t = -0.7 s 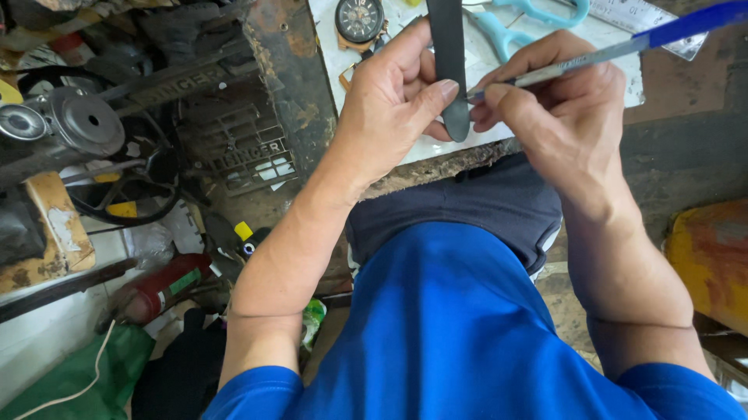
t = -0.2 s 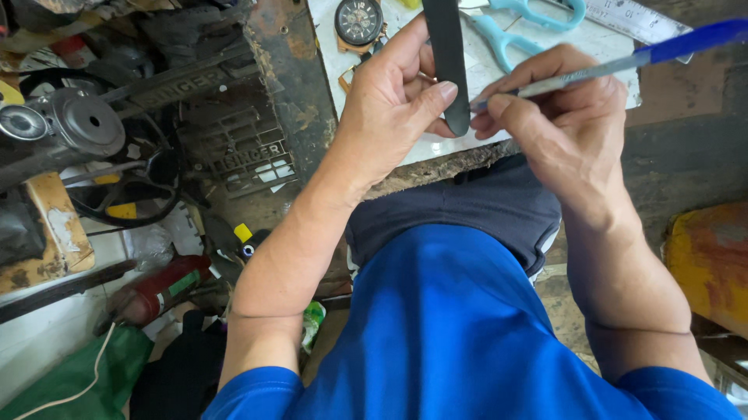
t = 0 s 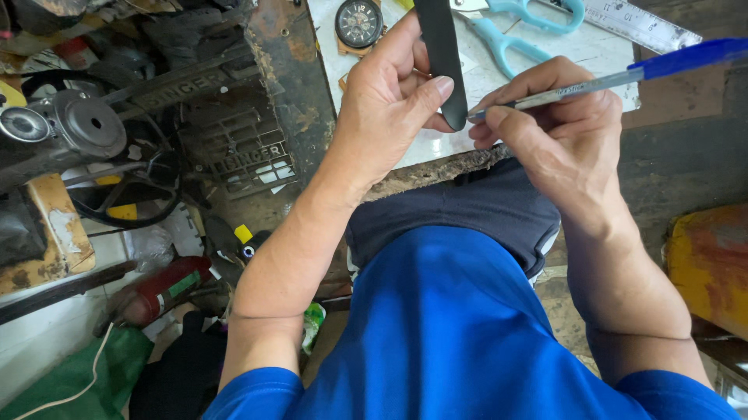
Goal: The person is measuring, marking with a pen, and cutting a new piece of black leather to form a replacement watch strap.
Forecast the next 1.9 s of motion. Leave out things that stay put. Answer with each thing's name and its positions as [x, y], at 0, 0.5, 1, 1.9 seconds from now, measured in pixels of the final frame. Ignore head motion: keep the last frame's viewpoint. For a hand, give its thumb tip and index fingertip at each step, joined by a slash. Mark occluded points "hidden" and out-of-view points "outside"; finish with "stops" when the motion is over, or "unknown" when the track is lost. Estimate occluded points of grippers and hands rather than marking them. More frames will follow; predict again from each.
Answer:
black leather strap piece: [441, 44] [441, 34] [443, 33] [437, 185]
blue-capped ballpoint pen: [611, 79] [618, 85] [623, 94] [608, 83]
left hand: [454, 82]/[458, 23] [457, 70]/[453, 10] [460, 63]/[452, 31] [451, 143]/[477, 144]
right hand: [492, 108]/[496, 101] [503, 102]/[511, 97] [509, 96]/[520, 96] [528, 161]/[516, 148]

